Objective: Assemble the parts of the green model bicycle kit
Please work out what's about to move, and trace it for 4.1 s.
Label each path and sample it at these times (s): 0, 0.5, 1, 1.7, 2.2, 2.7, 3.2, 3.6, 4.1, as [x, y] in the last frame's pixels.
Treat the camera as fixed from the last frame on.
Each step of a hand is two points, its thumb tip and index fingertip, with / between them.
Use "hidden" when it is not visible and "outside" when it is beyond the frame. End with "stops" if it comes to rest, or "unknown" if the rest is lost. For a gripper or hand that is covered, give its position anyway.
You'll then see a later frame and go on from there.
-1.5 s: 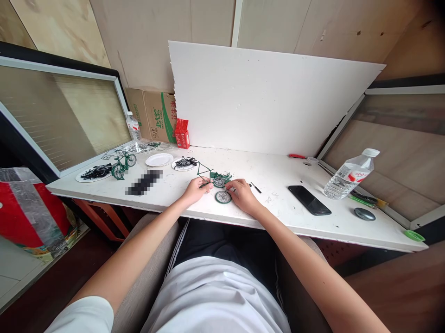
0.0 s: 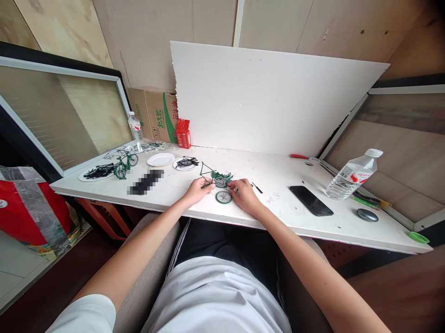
green model bicycle frame: [207, 171] [206, 171] [209, 170] [207, 169] [196, 177] stops
green model chain guard: hidden hidden hidden [211, 184] [211, 184] [224, 184] [230, 182] stops
left hand: [216, 186]/[212, 184] [217, 186]/[213, 184] [215, 181]/[212, 185] [210, 180]/[205, 184] [197, 183]/[190, 185] [220, 188]/[220, 185] [217, 181]/[216, 186] stops
right hand: [232, 190]/[228, 187] [232, 190]/[230, 189] [231, 190]/[229, 189] [232, 188]/[231, 184] [233, 188]/[231, 183] [230, 190]/[227, 186] [239, 185]/[235, 182] [237, 187]/[239, 188] [238, 186]/[238, 189]

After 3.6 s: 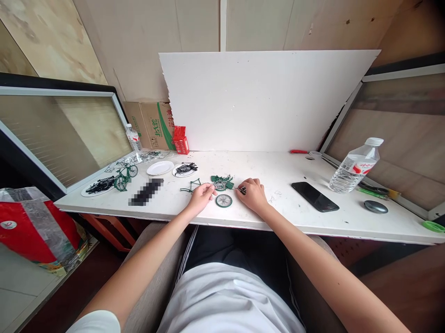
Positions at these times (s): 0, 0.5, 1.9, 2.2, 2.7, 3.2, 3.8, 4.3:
right hand: [237, 189]/[239, 190] [238, 188]/[238, 191] [242, 184]/[238, 186] [239, 177]/[236, 184] [228, 185]/[227, 191] [226, 186]/[226, 192] [225, 188]/[225, 195] [225, 190]/[228, 197]

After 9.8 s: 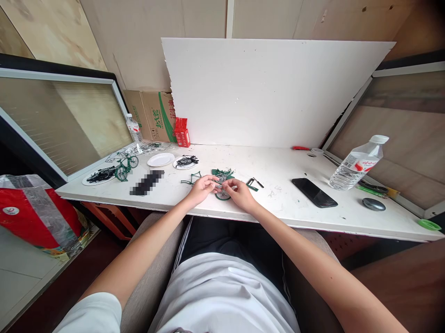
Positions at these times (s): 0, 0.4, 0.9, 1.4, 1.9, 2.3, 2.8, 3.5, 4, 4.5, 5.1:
left hand: [218, 184]/[218, 181] [218, 184]/[218, 180] [219, 185]/[218, 180] [218, 185]/[218, 180] [219, 186]/[217, 181] [218, 187]/[218, 181] [218, 188]/[218, 182] [223, 192]/[222, 185] [219, 185]/[215, 177] stops
right hand: [223, 184]/[223, 188] [223, 184]/[223, 187] [224, 186]/[224, 185] [224, 185]/[223, 185] [224, 185]/[223, 185] [224, 185]/[223, 186] [224, 185]/[223, 186] [225, 185]/[224, 187] [232, 177]/[231, 179] [221, 187]/[222, 189] [220, 192]/[220, 194]

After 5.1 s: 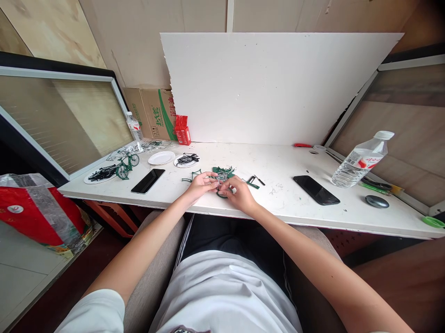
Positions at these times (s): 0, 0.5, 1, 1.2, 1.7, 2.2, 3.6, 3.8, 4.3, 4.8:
right hand: [221, 189]/[221, 192] [219, 192]/[220, 195] [217, 193]/[220, 191] [223, 183]/[224, 181] stops

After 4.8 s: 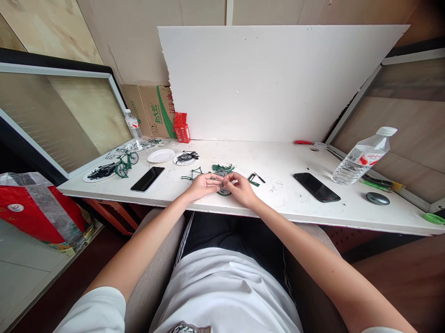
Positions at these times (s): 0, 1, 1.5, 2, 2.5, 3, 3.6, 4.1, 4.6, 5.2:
green model chain guard: hidden hidden hidden hidden [231, 173] [230, 174] hidden hidden hidden [212, 176]
left hand: [222, 189]/[222, 180] [223, 191]/[223, 182] [223, 190]/[223, 181] [224, 188]/[223, 181] [221, 181]/[218, 176] [219, 177]/[214, 175] [216, 175]/[213, 173] [215, 174]/[213, 172] [213, 173]/[212, 172] [197, 168]/[196, 166]
right hand: [224, 180]/[224, 182] [225, 182]/[224, 183] [226, 182]/[225, 182] [225, 181]/[224, 180] [240, 173]/[236, 171] [233, 183]/[228, 179] [232, 183]/[228, 178] [232, 181]/[232, 174] [232, 182]/[227, 176] [227, 184]/[227, 179]

